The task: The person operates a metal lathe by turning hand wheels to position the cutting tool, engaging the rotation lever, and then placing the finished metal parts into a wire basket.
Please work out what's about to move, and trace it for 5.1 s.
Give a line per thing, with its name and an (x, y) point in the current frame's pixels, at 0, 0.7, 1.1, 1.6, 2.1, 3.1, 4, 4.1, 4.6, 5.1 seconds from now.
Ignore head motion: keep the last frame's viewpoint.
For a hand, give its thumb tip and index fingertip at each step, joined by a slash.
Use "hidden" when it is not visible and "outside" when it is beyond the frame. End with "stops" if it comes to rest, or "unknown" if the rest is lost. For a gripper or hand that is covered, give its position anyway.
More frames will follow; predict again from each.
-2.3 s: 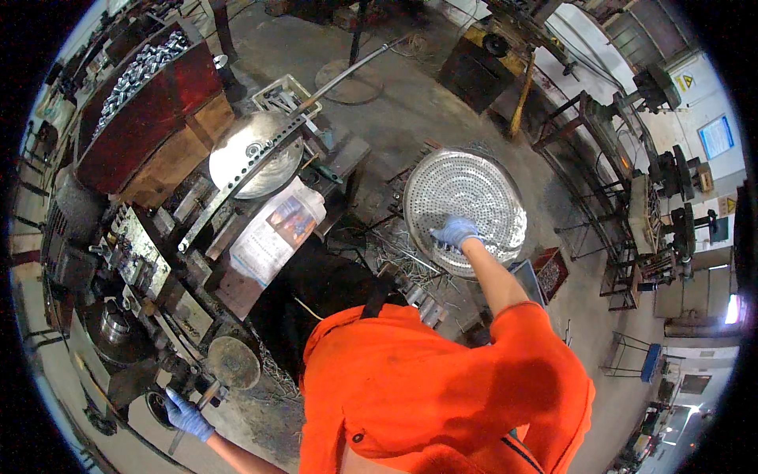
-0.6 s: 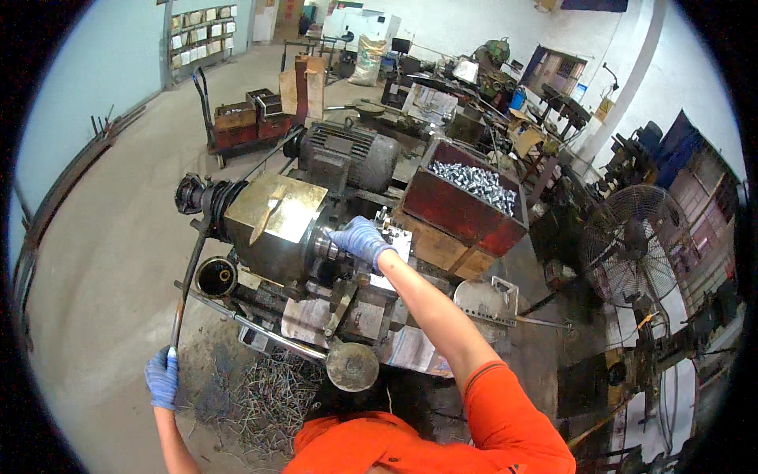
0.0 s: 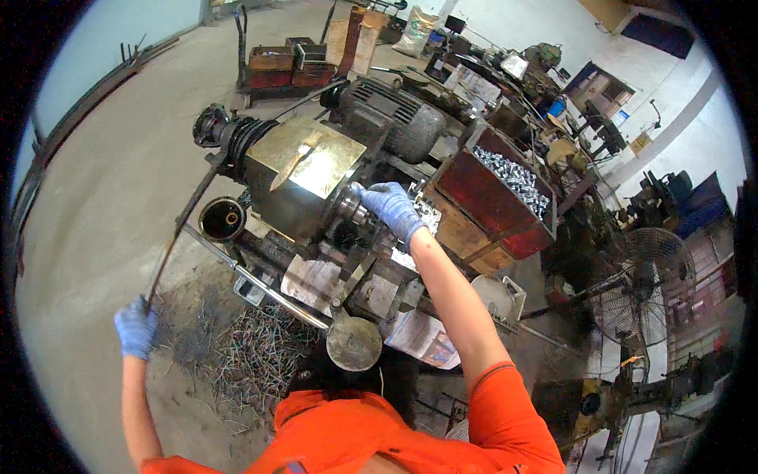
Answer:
long curved clamping lever: (158, 278) (141, 258) stops
straight steel feed lever: (547, 339) (547, 339) (554, 341) (535, 336) (512, 388) (504, 395) (504, 397) (504, 398) (503, 399) (501, 404)
chrome lever with round disc hub: (261, 286) (261, 286) (261, 286) (261, 285) (251, 281) (253, 280) (255, 281) (252, 278) (247, 277) (241, 274)
small cylindrical metal part: (356, 190) (374, 213) stops
steel tool block slide: (420, 223) (420, 223) (420, 223) (420, 223) (403, 223) (401, 227) (402, 227) stops
left hand: (142, 306)/(136, 301) (218, 269)/(211, 271) (235, 273)/(231, 271) (217, 235)/(213, 230) (249, 234)/(241, 233) (247, 229)/(240, 228) (246, 226)/(240, 223) (243, 224)/(238, 221) (240, 222)/(234, 218) (238, 221)/(232, 217)
right hand: (351, 189)/(366, 195) (461, 236)/(463, 243) (523, 323)/(525, 328) (524, 337)/(537, 331) (517, 424)/(523, 430) (510, 444)/(513, 450) (506, 446)/(511, 452) (505, 446)/(510, 452) (502, 448)/(508, 454) (500, 449)/(504, 455)

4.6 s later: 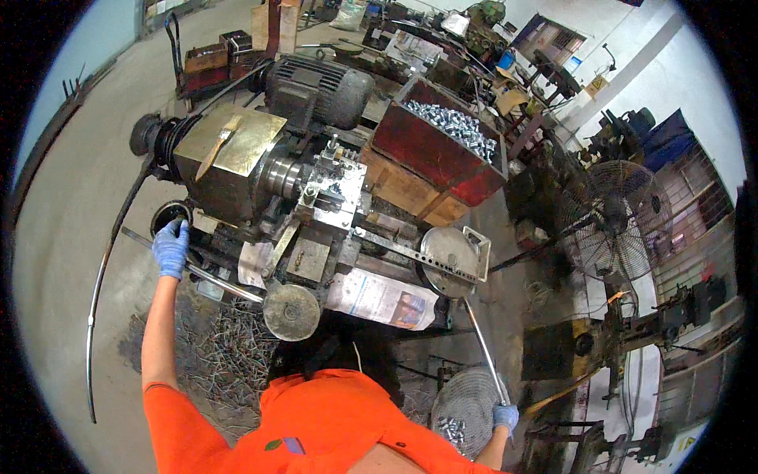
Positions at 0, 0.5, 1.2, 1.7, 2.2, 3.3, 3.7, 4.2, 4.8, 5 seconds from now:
long curved clamping lever: (102, 275) (102, 275) (102, 275) (102, 275) (102, 275) (102, 275) (102, 275) (109, 270) (129, 255) (130, 250)
straight steel feed lever: (487, 353) (483, 358) (482, 360) (479, 360) (485, 346) (516, 286) stops
small cylindrical metal part: (299, 181) (299, 181) (299, 181) (299, 181) (299, 181) (299, 181) (299, 181) (288, 179) (294, 177) (380, 157)
left hand: (184, 222)/(180, 220) (182, 222)/(178, 220) (179, 222)/(177, 221) (180, 222)/(177, 221) (179, 227)/(173, 226) (205, 284)/(199, 285) (200, 285)/(193, 282) (114, 283)/(104, 287) (139, 264)/(135, 267) (138, 265)/(134, 268)
right hand: (499, 403)/(507, 409) (496, 406)/(503, 411) (493, 407)/(500, 414) (491, 408)/(498, 415) (480, 351)/(494, 348) (458, 338)/(467, 339) (451, 274)/(458, 273) (275, 194)/(297, 185) (294, 174)/(322, 181) (376, 152)/(398, 164)

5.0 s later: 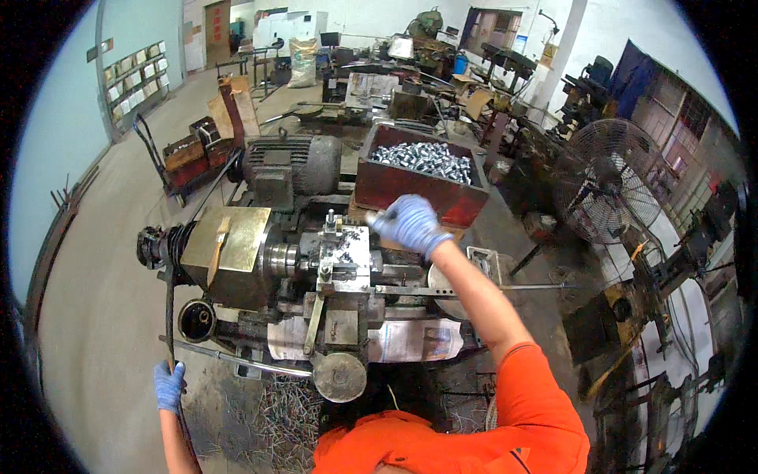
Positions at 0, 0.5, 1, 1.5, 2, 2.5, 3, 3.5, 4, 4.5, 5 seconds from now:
long curved clamping lever: (171, 353) (172, 331) (182, 306) (170, 347) (174, 360) (176, 391) (175, 391) (144, 389) (150, 395) stops
small cylindrical metal part: (372, 219) (484, 271) hidden hidden hidden hidden hidden hidden hidden hidden hidden
small cylindrical metal part: hidden hidden hidden hidden (525, 336) (306, 261) (282, 252) (286, 245) (308, 262) stops
left hand: (180, 364)/(176, 367) (171, 357)/(168, 363) (174, 353)/(174, 356) (160, 357)/(158, 369) (180, 361)/(175, 365) (193, 417)/(182, 418) (193, 421)/(179, 418) (146, 405)/(140, 401) (162, 369)/(159, 368) (233, 364)/(228, 362) (190, 303)/(175, 289)
right hand: (367, 217)/(390, 219) (485, 273)/(490, 267) (524, 412)/(532, 419) (510, 419)/(517, 425) (531, 337)/(521, 340) (297, 280)/(315, 265) (279, 251)/(306, 255) (283, 247)/(301, 247) (321, 235)/(332, 240) (503, 281)/(508, 285) (526, 298)/(535, 289)

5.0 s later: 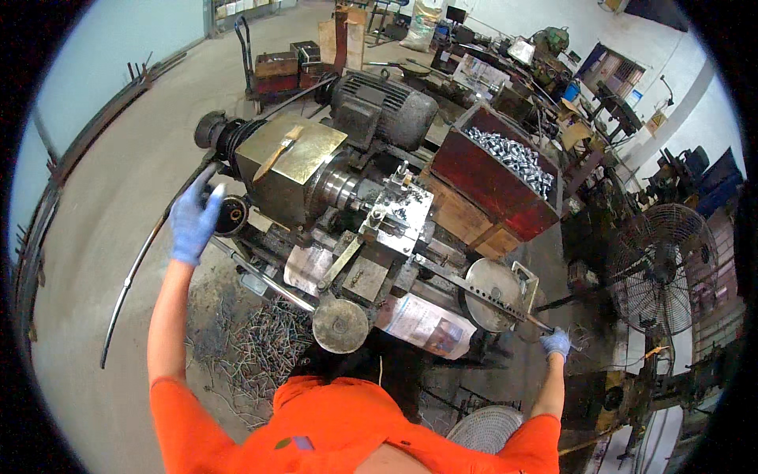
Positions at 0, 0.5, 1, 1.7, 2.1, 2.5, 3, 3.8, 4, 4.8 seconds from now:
straight steel feed lever: (552, 334) (545, 370) (544, 371) (541, 378) (532, 385) (530, 386) (521, 393) (520, 391) (518, 389) (511, 396)
wooden-handled brush: (277, 153) (325, 207) (333, 231) (328, 226) (282, 154) stops
left hand: (224, 190)/(215, 172) (320, 213)/(320, 197) (335, 231)/(331, 224) (328, 226)/(325, 218) (272, 170)/(270, 157) (205, 234)/(205, 245) (220, 232)/(222, 252) (220, 229)/(224, 249) (219, 230)/(222, 250) (216, 229)/(221, 242)
right hand: (542, 336)/(554, 332) (533, 360)/(544, 364) (531, 360)/(540, 364) (530, 366)/(539, 371) (522, 377)/(532, 380) (537, 423)/(543, 429) (527, 444)/(530, 451) (522, 448)/(527, 454) (522, 447)/(525, 453) (517, 452)/(521, 458)

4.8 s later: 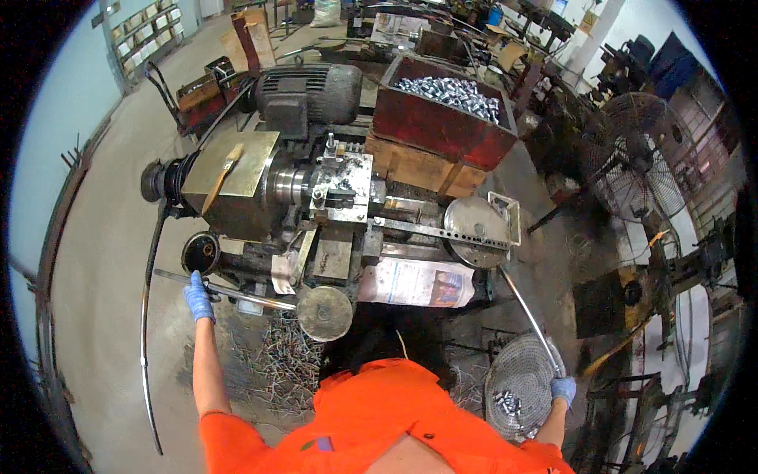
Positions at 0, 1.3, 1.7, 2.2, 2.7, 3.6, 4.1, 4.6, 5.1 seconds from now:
straight steel feed lever: (533, 324) (530, 328) (531, 330) (530, 327) (536, 314) (549, 246) stops
left hand: (195, 269)/(204, 279) (193, 269)/(205, 276) (193, 268)/(205, 273) (193, 269)/(205, 275) (190, 273)/(203, 282) (244, 298)/(238, 300) (249, 303)/(242, 299) (251, 299)/(242, 299) (210, 312)/(205, 308)
right hand: (558, 377)/(563, 382) (552, 385)/(560, 388) (551, 384)/(558, 391) (546, 382)/(555, 385) (532, 314)/(541, 314) (507, 320)/(514, 321) (374, 312)/(387, 307) (361, 328)/(367, 318) (344, 209)/(351, 200)

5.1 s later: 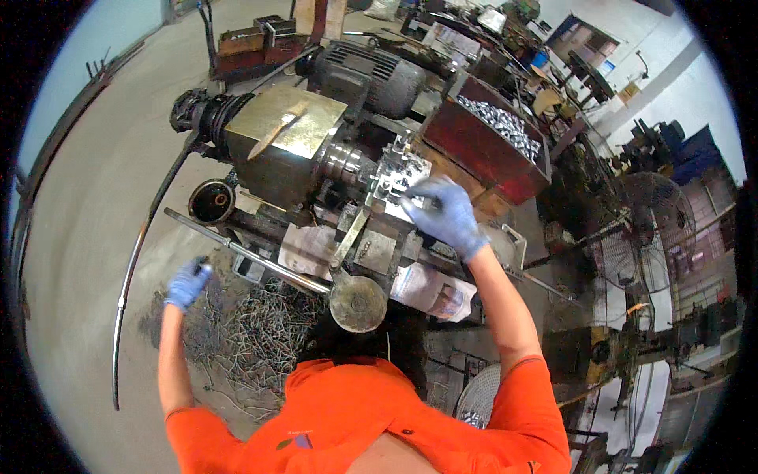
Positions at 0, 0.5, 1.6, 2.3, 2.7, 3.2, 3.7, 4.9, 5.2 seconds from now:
long curved clamping lever: (130, 267) (149, 284) (156, 286) (156, 286) (168, 284) (167, 261) (189, 175) stops
small cylindrical metal part: (368, 173) (354, 168) (504, 147) (421, 155) (363, 170) (442, 179) (534, 364) hidden hidden
left hand: (208, 270)/(201, 264) (160, 289)/(145, 295) (317, 244)/(310, 233) (126, 262)/(121, 258) (174, 306)/(163, 314) (169, 288)/(155, 283) (172, 232)/(170, 243) stops
right hand: (403, 206)/(409, 198) (336, 181)/(362, 177) (498, 147)/(505, 152) (422, 160)/(429, 155) (345, 180)/(365, 178) (443, 185)/(449, 182) (530, 363)/(531, 371) (469, 401)/(474, 409) (469, 398)/(475, 406)

